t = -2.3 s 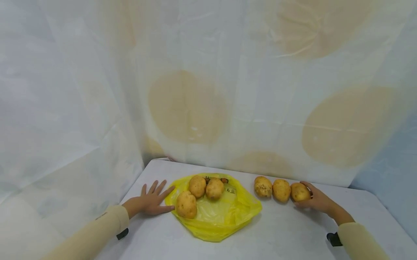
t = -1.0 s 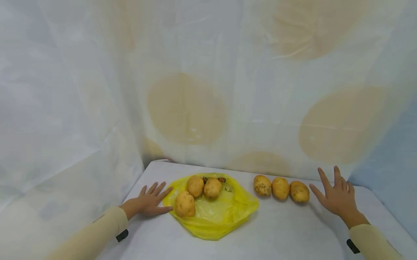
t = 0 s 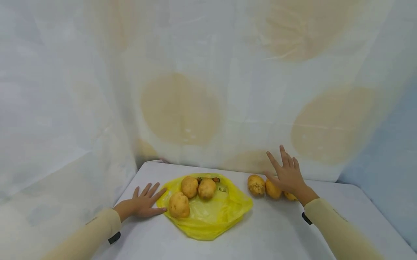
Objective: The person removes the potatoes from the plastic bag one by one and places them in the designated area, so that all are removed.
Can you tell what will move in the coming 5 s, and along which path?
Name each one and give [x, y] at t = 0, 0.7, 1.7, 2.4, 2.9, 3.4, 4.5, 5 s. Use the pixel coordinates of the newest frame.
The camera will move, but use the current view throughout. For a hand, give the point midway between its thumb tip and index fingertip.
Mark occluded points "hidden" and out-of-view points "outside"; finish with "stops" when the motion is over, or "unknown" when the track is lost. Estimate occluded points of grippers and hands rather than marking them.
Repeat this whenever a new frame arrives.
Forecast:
right hand: [266, 163] [238, 170] unknown

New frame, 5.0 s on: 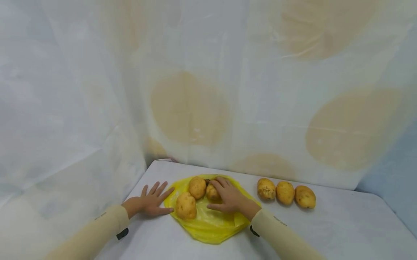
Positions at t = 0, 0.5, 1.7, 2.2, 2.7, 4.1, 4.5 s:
yellow-brown potato: [214, 191] [216, 192] [216, 196] [213, 198] [211, 201] [220, 200] hidden
right hand: [209, 193] [211, 195] [212, 196] [209, 198] [207, 201] [215, 200] unknown

